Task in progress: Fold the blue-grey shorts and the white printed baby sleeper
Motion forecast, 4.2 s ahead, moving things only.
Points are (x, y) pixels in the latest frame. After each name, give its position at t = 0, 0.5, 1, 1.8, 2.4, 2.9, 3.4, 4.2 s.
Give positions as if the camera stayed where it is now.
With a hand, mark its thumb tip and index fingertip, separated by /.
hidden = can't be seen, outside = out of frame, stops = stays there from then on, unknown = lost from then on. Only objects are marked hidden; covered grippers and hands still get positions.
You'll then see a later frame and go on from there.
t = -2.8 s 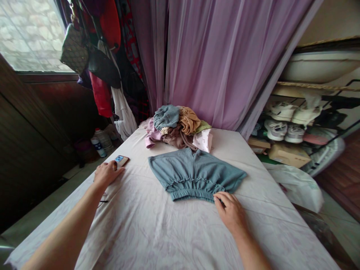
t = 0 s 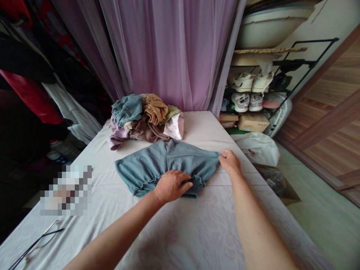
blue-grey shorts: (168, 163) (170, 172) (169, 170) (164, 162) (160, 166) (159, 167) (155, 170) (150, 173)
left hand: (191, 183)/(191, 179) (173, 145)/(174, 141) (173, 139)/(171, 139) (187, 166)/(188, 160) (193, 154)/(193, 152) (186, 145)/(184, 149) unknown
right hand: (220, 156)/(220, 151) (217, 153)/(217, 152) (220, 154)/(219, 150) (220, 152)/(222, 148) (199, 149)/(200, 144) (200, 148)/(198, 145) (188, 152)/(186, 152) (164, 143)/(166, 140)

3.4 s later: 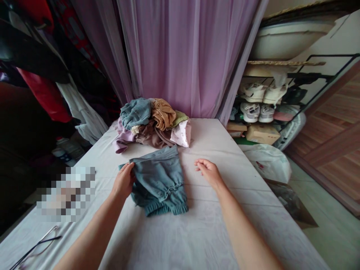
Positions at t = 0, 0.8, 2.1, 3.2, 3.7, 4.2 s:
blue-grey shorts: (159, 178) (152, 181) (145, 180) (146, 182) (148, 181) (147, 179)
right hand: (196, 162)/(193, 162) (170, 149)/(172, 146) (156, 193)/(154, 195) (161, 197)/(154, 192) (162, 205)/(157, 209) (150, 201)/(154, 202)

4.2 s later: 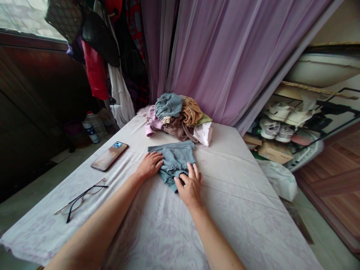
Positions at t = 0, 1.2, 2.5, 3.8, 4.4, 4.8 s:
blue-grey shorts: (174, 161) (174, 161) (176, 160) (177, 161) (188, 171) (189, 172)
left hand: (163, 161)/(165, 158) (161, 164)/(165, 156) (180, 185)/(181, 180) (182, 179)/(182, 174) (171, 156)/(166, 154) (186, 149)/(179, 147)
right hand: (176, 178)/(179, 181) (174, 191)/(174, 193) (194, 180)/(189, 178) (192, 187)/(190, 188) (223, 185)/(219, 186) (224, 180)/(220, 179)

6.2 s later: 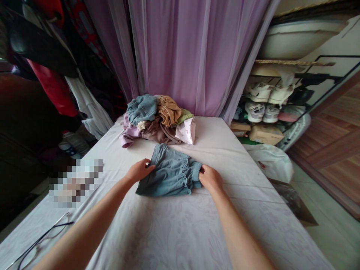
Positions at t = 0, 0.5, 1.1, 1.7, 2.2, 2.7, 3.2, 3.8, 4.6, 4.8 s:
blue-grey shorts: (168, 173) (168, 173) (169, 173) (169, 172) (170, 171) (170, 171) (174, 173) (176, 175) (171, 178) (172, 177)
left hand: (154, 166)/(151, 165) (161, 146)/(158, 146) (158, 148)/(153, 148) (146, 165)/(147, 166) (163, 196)/(163, 188) (156, 194)/(160, 189) (151, 179)/(152, 180) (148, 177)/(150, 172) (153, 188)/(149, 173) (153, 188)/(150, 172)
right hand: (198, 170)/(198, 173) (199, 169)/(198, 170) (200, 169)/(201, 165) (201, 171)/(199, 168) (198, 172)/(199, 174) (195, 177)/(197, 181) (205, 179)/(209, 172) (207, 179)/(210, 171) (164, 151)/(163, 149) (167, 152)/(167, 149)

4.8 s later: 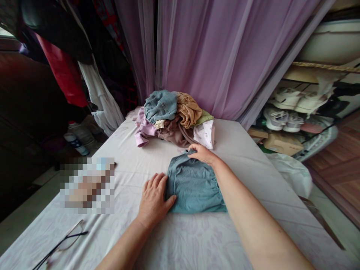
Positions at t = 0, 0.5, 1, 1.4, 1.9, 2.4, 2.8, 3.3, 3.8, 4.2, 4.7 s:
left hand: (173, 195)/(169, 177) (177, 173)/(179, 162) (188, 158)/(186, 161) (186, 156)/(183, 161) (191, 156)/(187, 163) (192, 157)/(188, 162) (186, 156)/(182, 157) (188, 159)/(191, 158) (195, 166)/(195, 161) (191, 162)/(195, 161) (188, 159)/(191, 158)
right hand: (188, 156)/(187, 152) (193, 169)/(194, 164) (199, 173)/(198, 170) (197, 169)/(193, 170) (194, 164)/(189, 162) (195, 160)/(188, 158) (202, 153)/(195, 152) (199, 149)/(194, 147) (199, 152)/(195, 152) (197, 154)/(191, 154) (198, 154)/(192, 154)

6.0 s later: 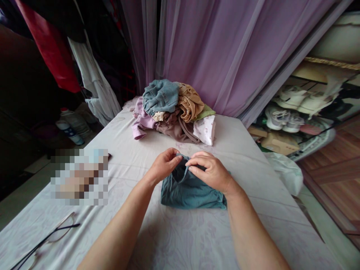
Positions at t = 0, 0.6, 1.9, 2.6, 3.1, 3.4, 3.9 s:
blue-grey shorts: (190, 187) (189, 186) (217, 168) (227, 156) (227, 142) (221, 155) (237, 168)
left hand: (184, 157)/(180, 157) (186, 151)/(177, 151) (187, 178)/(179, 181) (185, 146)/(173, 147) (185, 104)/(164, 100) (181, 119)/(165, 106) (178, 129)/(158, 120)
right hand: (191, 166)/(187, 167) (186, 156)/(180, 151) (253, 121)/(250, 120) (298, 126)/(286, 122) (329, 119)/(307, 116) (319, 121)/(297, 117) (352, 131)/(320, 126)

